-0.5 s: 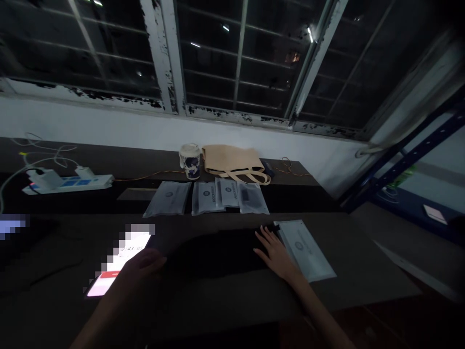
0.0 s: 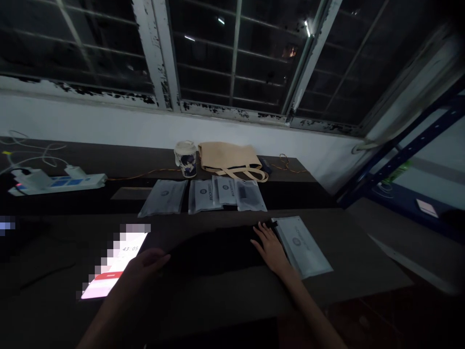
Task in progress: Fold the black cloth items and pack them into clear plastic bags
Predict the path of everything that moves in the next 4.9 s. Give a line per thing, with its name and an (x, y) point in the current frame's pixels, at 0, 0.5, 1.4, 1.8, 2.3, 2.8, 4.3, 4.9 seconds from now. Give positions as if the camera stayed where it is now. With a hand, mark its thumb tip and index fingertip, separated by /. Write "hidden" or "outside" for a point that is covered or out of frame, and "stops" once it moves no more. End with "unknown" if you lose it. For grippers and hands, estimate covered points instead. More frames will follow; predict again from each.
black cloth: (219, 249) (221, 248) (228, 250) (228, 249) (230, 250) (227, 249) (231, 226) (212, 249)
left hand: (173, 256)/(166, 257) (173, 253)/(168, 256) (235, 262)/(238, 246) (232, 259)/(233, 241) (233, 262)/(232, 241) (224, 251)/(226, 237) (203, 242)/(199, 229) (204, 261)/(223, 242)
right hand: (253, 241)/(254, 228) (218, 258)/(228, 237) (244, 248)/(243, 250) (247, 249)/(246, 250) (257, 254)/(264, 251) (245, 246)/(249, 241) (247, 237)/(239, 229) (272, 246)/(273, 239)

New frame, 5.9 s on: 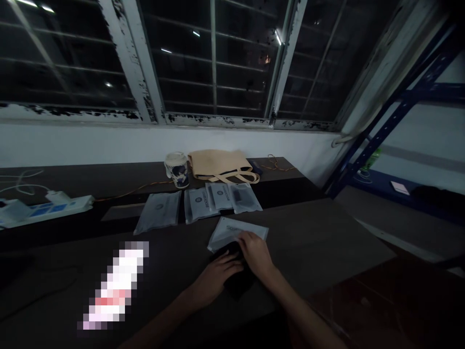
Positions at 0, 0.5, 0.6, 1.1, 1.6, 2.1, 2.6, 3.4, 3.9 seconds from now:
black cloth: (234, 269) (237, 262) (238, 258) hidden hidden hidden hidden hidden hidden
frosted plastic zip bag with logo: (237, 238) (237, 237) (239, 236) (242, 240) (233, 271) (238, 274) (236, 278) (234, 268) (233, 268)
left hand: (224, 279)/(247, 270) (228, 263)/(240, 250) (231, 262)/(242, 251) (247, 253)/(247, 244) (186, 263)/(187, 265) (205, 246)/(204, 249) (211, 250)/(210, 257) (217, 286)/(217, 288) (216, 282)/(218, 287)
right hand: (242, 239)/(236, 241) (258, 257)/(248, 247) (250, 250)/(242, 241) (232, 248)/(226, 243) (217, 244)/(211, 242) (206, 244)/(205, 247) (212, 237)/(210, 241) (220, 261)/(222, 240) (218, 268)/(221, 245)

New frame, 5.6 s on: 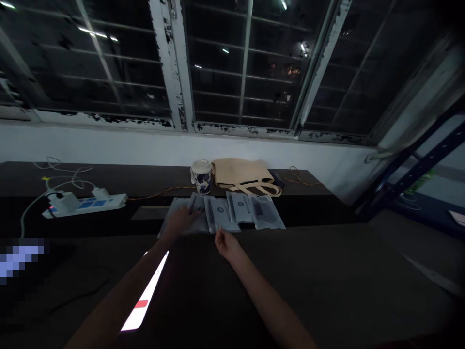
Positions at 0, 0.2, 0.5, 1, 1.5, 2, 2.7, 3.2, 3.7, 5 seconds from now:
frosted plastic zip bag with logo: hidden (221, 232) (245, 273) (264, 283) (262, 289) (255, 292) (245, 296) (297, 280) (298, 280) (322, 273)
black cloth: hidden hidden hidden hidden hidden hidden hidden (233, 281) (254, 284) (240, 283)
left hand: (198, 211)/(194, 207) (199, 217)/(196, 219) (234, 307)/(232, 331) (262, 327)/outside (229, 263)/(227, 279) (220, 271)/(219, 268) (238, 298)/(228, 281) (230, 281)/(222, 266) (245, 289)/(242, 270) (234, 288)/(243, 278)

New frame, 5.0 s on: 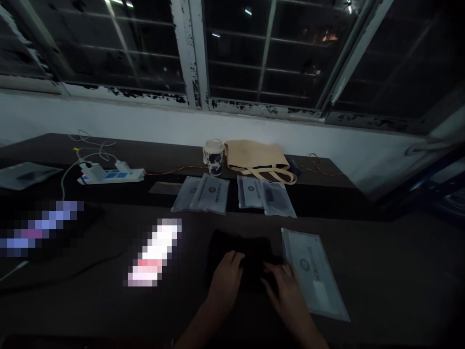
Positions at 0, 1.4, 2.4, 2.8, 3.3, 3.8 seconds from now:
black cloth: (244, 263) (246, 261) (246, 270) stops
right hand: (266, 280)/(261, 268) (307, 293)/(306, 279) (301, 312)/(293, 299) (301, 308)/(294, 294) (284, 333)/(279, 305) (278, 295)/(278, 263)

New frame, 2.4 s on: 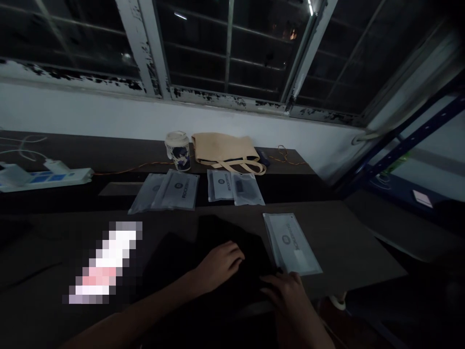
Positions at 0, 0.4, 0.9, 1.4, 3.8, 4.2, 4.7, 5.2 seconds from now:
left hand: (239, 256)/(245, 255) (245, 249)/(251, 242) (252, 261)/(256, 228) (222, 306)/(228, 266) (203, 281)/(201, 279) (216, 291)/(223, 279) (189, 285)/(191, 276) (156, 284)/(149, 268)
right hand: (266, 289)/(259, 279) (265, 285)/(259, 274) (249, 311)/(245, 287) (244, 279)/(245, 249) unknown

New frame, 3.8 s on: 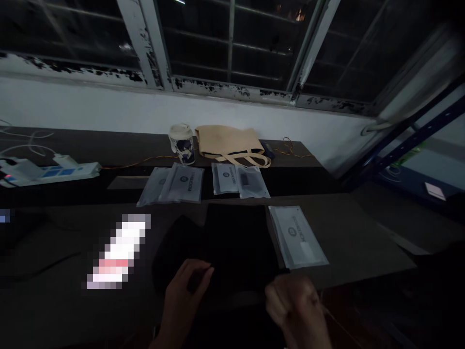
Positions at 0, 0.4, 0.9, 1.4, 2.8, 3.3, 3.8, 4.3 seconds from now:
black cloth: (219, 251) (219, 251) (220, 250) (215, 255) (215, 248) (216, 231) (217, 226) (220, 226)
left hand: (212, 270)/(210, 268) (224, 279)/(230, 268) (198, 274)/(200, 265) (167, 272)/(160, 257) unknown

